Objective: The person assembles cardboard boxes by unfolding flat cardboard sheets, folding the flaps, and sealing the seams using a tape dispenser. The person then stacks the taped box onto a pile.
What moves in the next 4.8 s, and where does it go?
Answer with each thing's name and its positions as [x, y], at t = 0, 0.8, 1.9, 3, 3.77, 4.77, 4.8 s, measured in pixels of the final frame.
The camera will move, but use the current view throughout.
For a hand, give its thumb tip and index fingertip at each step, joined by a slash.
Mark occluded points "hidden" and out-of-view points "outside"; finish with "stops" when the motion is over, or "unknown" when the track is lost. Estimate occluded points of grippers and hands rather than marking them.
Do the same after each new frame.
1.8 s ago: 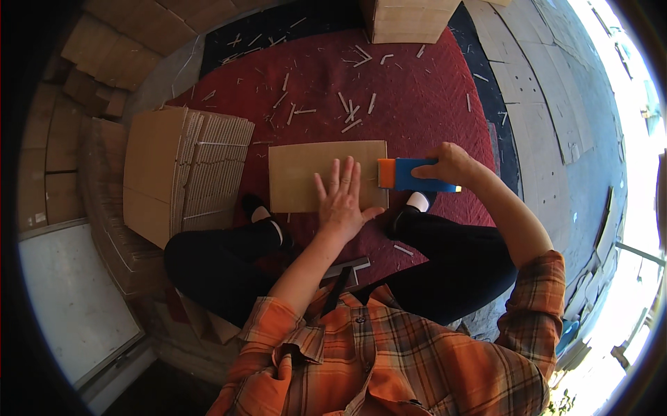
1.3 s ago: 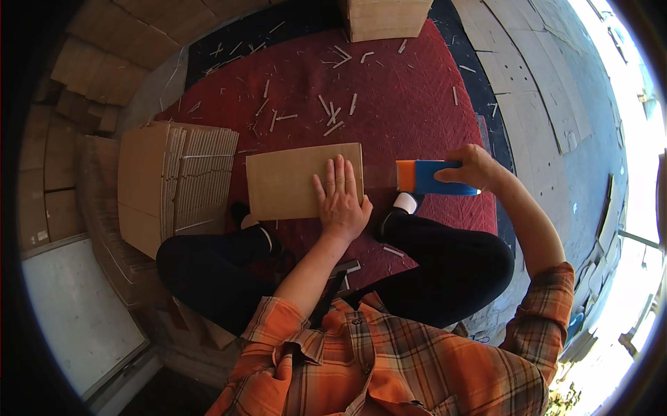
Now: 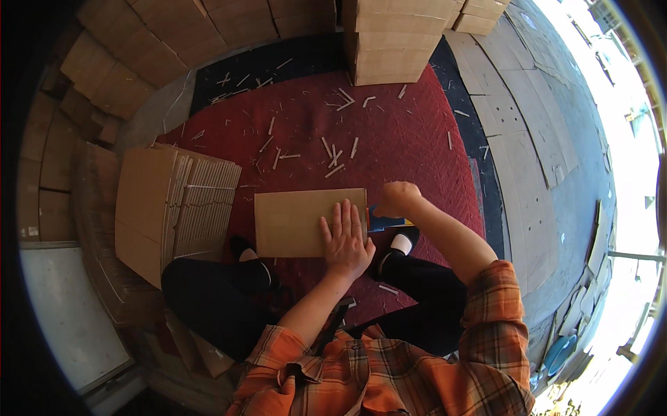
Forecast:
brown cardboard box: [311, 223] [306, 224] [301, 249] [272, 84] outside outside outside
left hand: [370, 240]/[352, 206] [377, 248]/[354, 206] [266, 220]/[263, 226] [254, 142]/[233, 110] outside [175, 250]/[147, 235] [179, 254]/[150, 240]
right hand: [377, 212]/[388, 204] [366, 191]/[366, 180] [288, 219]/[295, 207] [407, 112]/[413, 70] outside [392, 220]/[388, 206] [388, 221]/[385, 209]

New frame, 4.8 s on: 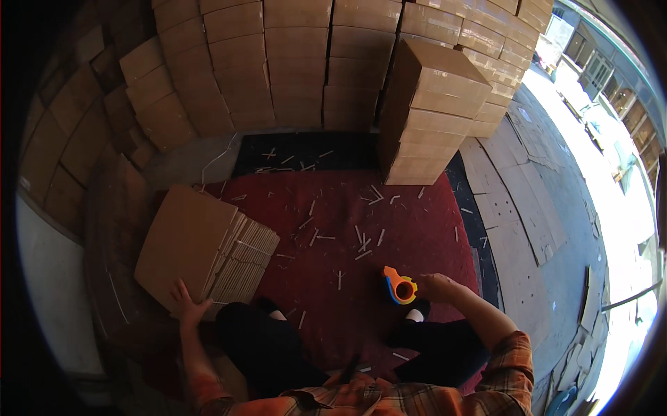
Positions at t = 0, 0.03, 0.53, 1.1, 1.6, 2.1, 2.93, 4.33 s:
brown cardboard box: [183, 248] [183, 248] [189, 249] [248, 212] [347, 288] [346, 289] [352, 290] [349, 283]
left hand: [206, 292]/[180, 269] [207, 297]/[181, 275] [206, 300]/[185, 278] [264, 308]/[256, 276] [360, 336]/[345, 305] [344, 289]/[326, 271] [322, 308]/[314, 283] [349, 314]/[353, 306]
right hand: [417, 293]/[413, 283] [415, 293]/[411, 284] [390, 322]/[387, 307] [370, 324]/[365, 306] [337, 313]/[349, 290] [344, 312]/[352, 295] [386, 296]/[390, 280] [379, 286]/[384, 268]

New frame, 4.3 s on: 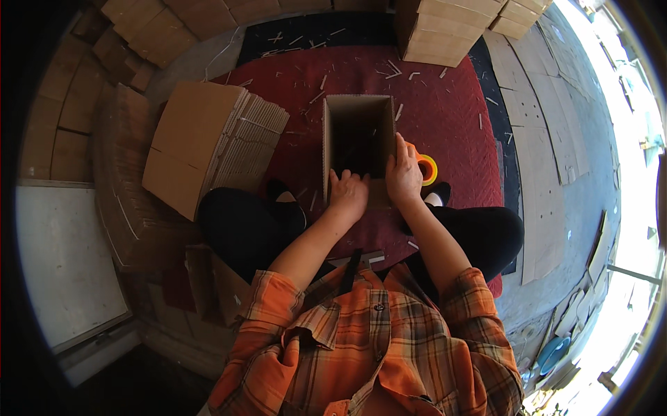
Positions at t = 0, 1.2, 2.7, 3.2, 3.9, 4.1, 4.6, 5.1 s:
left hand: [360, 189]/[364, 180] [341, 234]/[359, 195] [355, 198]/[361, 185] [357, 193]/[361, 182] [349, 161]/[351, 138] [348, 158]/[348, 137] [340, 154]/[326, 126] [362, 172]/[350, 142]
right hand: [393, 156]/[399, 135] [394, 158]/[402, 133] [368, 110]/[359, 105] [367, 149]/[360, 138] [395, 141]/[392, 129] [373, 142]/[381, 126] [367, 148]/[374, 129] [363, 152]/[369, 132]

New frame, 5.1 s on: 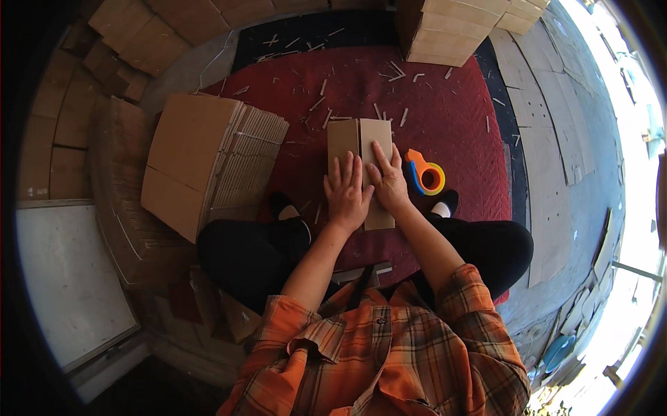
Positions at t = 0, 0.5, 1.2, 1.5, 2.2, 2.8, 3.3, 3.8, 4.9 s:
blue and orange tape dispenser: [426, 174] [426, 174] [426, 174] [426, 174] [430, 151] [351, 136] [346, 135] [352, 135] [352, 137]
brown cardboard box: [361, 174] [360, 178] [358, 176] [355, 177] [361, 179] [368, 185] stops
left hand: [370, 188]/[356, 157] [368, 191]/[359, 161] [368, 197]/[360, 170] [368, 197]/[359, 169] [371, 198]/[362, 172] [374, 195]/[365, 169] [441, 230]/[441, 190] [427, 313]/[435, 275] [381, 236]/[378, 201]
right hand: [370, 167]/[375, 144] [371, 170]/[375, 147] [369, 171]/[374, 147] [410, 160]/[412, 151] [433, 152]/[438, 155] [357, 132]/[366, 130] [354, 127]/[362, 124] [358, 126]/[368, 125] [363, 130]/[372, 130]

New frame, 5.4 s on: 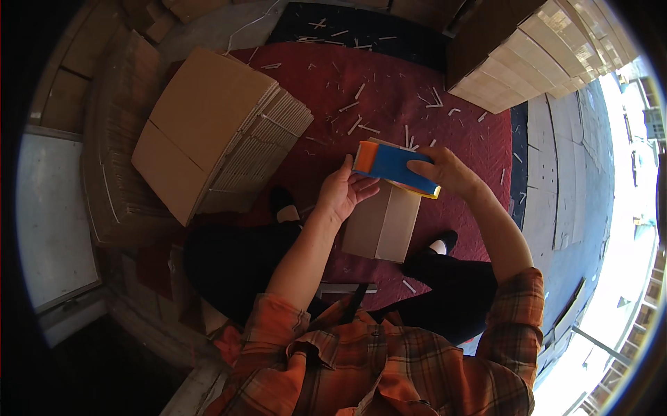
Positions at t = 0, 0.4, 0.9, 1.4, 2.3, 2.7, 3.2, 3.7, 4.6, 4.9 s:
blue and orange tape dispenser: [395, 166] [398, 167] [399, 169] [399, 168] [400, 167] [399, 168] [406, 168] [410, 169] [462, 193] [449, 187]
left hand: [347, 155]/[365, 163] [355, 156]/[365, 161] [359, 157]/[368, 161] [358, 156]/[359, 159] [355, 165]/[350, 163] [347, 167]/[355, 163] [394, 231]/[386, 196] [407, 228]/[390, 189] stops
right hand: [410, 163]/[412, 161] [414, 166]/[415, 164] [416, 167]/[417, 167] [410, 166]/[418, 166] [403, 164]/[417, 163] [399, 165]/[413, 162] [403, 161]/[414, 163] [401, 159]/[411, 160] [464, 192]/[466, 188] [447, 185]/[451, 181]

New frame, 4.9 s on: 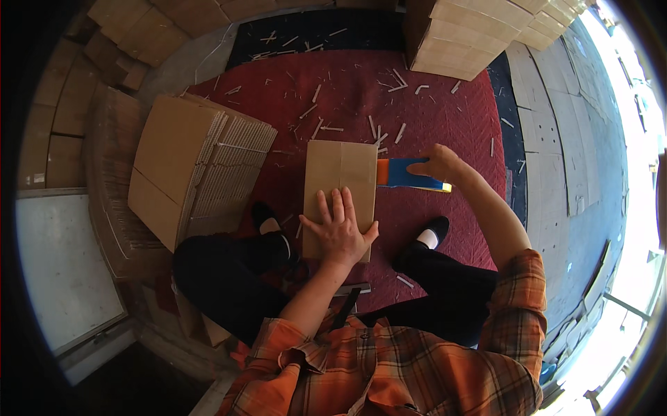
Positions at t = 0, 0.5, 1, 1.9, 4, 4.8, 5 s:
blue and orange tape dispenser: [411, 174] [411, 184] [398, 244] [372, 244] [369, 238] [407, 232] [400, 230]
left hand: [372, 225]/[343, 190] [374, 221]/[345, 189] [320, 223]/[351, 220] [288, 214]/[293, 216] [342, 243]/[302, 198] [337, 245]/[300, 201] [336, 245]/[299, 202]
right hand: [412, 171]/[419, 165] [410, 184]/[424, 178] [413, 249]/[421, 234] [378, 247]/[390, 235] [375, 239]/[386, 229] [411, 231]/[421, 224] [399, 227]/[412, 220]

